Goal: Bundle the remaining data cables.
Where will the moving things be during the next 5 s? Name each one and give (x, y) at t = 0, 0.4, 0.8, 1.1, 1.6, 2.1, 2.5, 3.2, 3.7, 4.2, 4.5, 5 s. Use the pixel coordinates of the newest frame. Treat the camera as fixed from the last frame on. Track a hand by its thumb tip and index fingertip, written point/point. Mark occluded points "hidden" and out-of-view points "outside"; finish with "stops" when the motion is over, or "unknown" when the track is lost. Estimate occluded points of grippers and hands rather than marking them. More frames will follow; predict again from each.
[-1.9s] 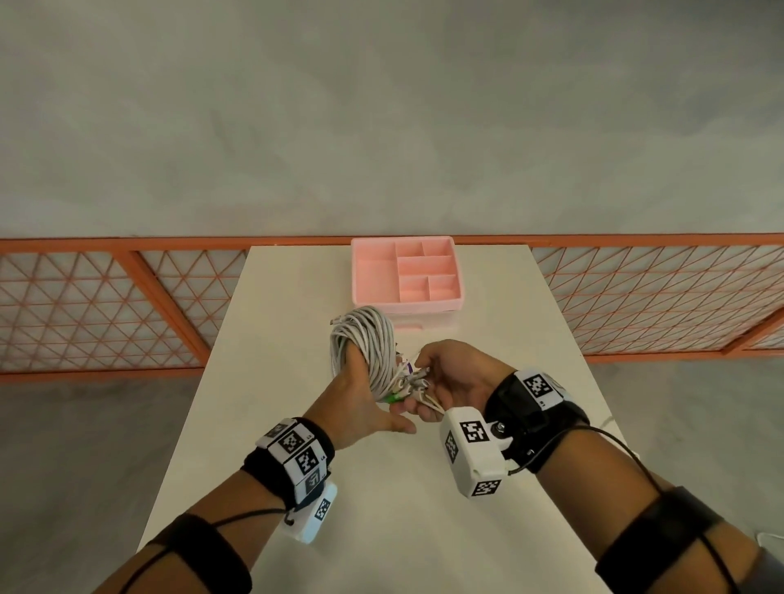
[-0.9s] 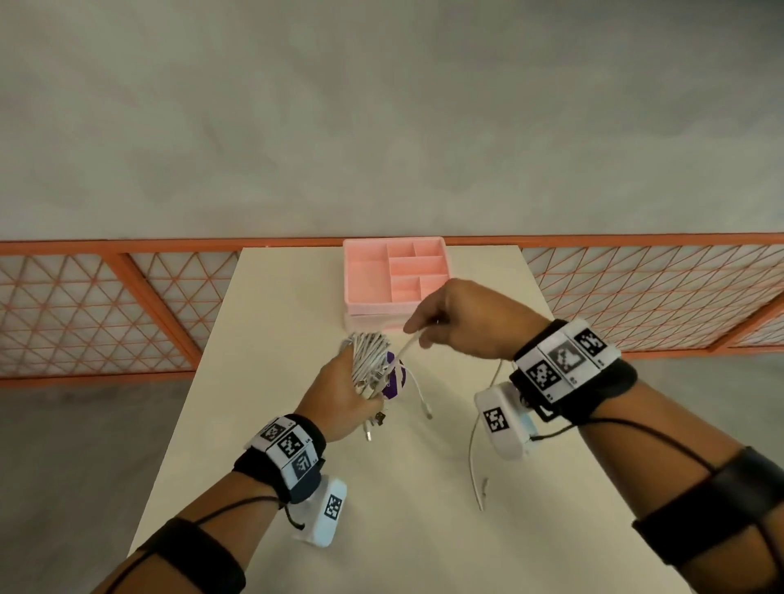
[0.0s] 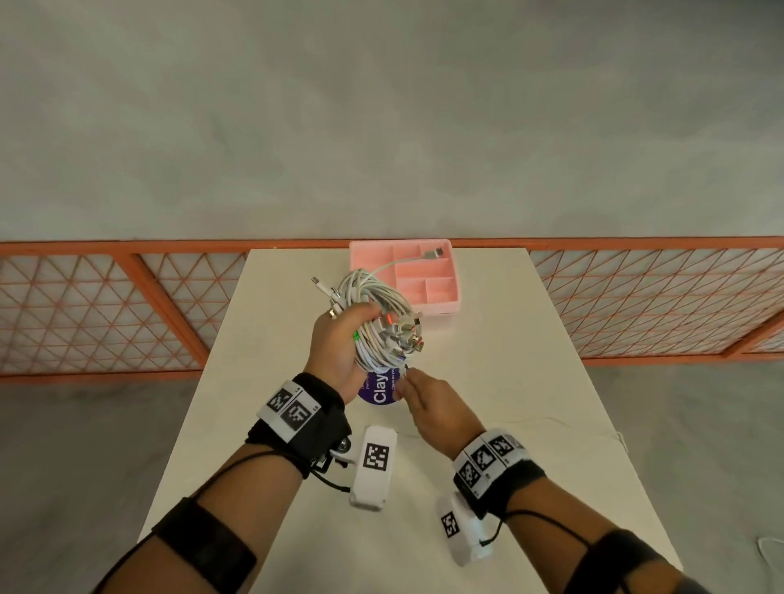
coiled bundle of white data cables: (375, 321) (340, 320) (340, 330) (373, 361) (395, 373) (400, 376) (380, 337) (375, 360) (409, 386) (390, 351) (384, 344) (390, 363)
left hand: (376, 310)/(386, 308) (359, 310)/(343, 305) (372, 338)/(344, 314) (388, 340)/(379, 337) (426, 394)/(411, 351) (402, 375)/(408, 360) (377, 325)/(380, 320) (394, 361)/(384, 336) (420, 377)/(423, 372) (386, 344)/(389, 340) (377, 336)/(379, 336) (386, 363)/(395, 357)
right hand: (400, 383)/(401, 399) (385, 397)/(385, 409) (372, 404)/(390, 410) (384, 375)/(396, 385) (404, 362)/(408, 358) (412, 301)/(433, 318) (417, 348)/(402, 353) (387, 376)/(394, 380) (402, 324)/(404, 329) (436, 315)/(401, 364) (455, 310)/(380, 328) (393, 356)/(383, 351)

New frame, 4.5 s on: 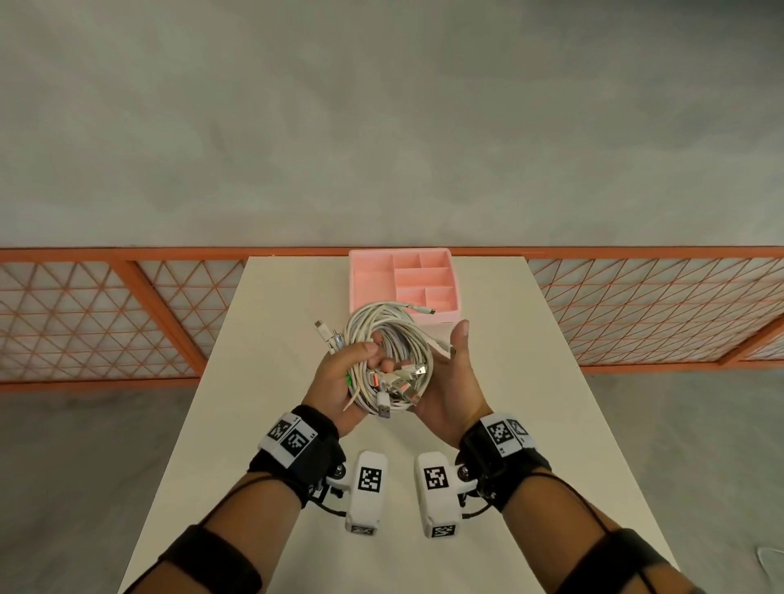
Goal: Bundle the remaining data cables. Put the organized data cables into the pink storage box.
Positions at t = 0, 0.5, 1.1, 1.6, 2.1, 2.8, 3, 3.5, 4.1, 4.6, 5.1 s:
coiled bundle of white data cables: (386, 356) (392, 375) (386, 400) (357, 421) (352, 405) (347, 387) (348, 388) (360, 384) (414, 354) (408, 352) (406, 344)
clear plastic drawer of the pink storage box: (423, 331) (423, 331) (423, 331) (423, 331) (423, 331) (406, 328) (403, 337) (406, 357) (409, 355) (409, 357) (407, 350)
left hand: (379, 349)/(381, 348) (388, 375)/(397, 370) (382, 396)/(376, 390) (346, 417)/(347, 417) (341, 403)/(335, 406) (342, 387)/(334, 388) (341, 389)/(334, 389) (347, 380)/(346, 383) (409, 348)/(406, 356) (400, 337)/(380, 344) (393, 338)/(377, 338)
right hand: (457, 322)/(381, 339) (394, 368)/(385, 363) (395, 401)/(391, 393) (355, 407)/(353, 402) (375, 397)/(372, 418) (410, 325)/(403, 338) (407, 336)/(402, 345) (411, 380)/(404, 385) (417, 387)/(409, 391) (416, 383)/(409, 391) (412, 346)/(415, 342)

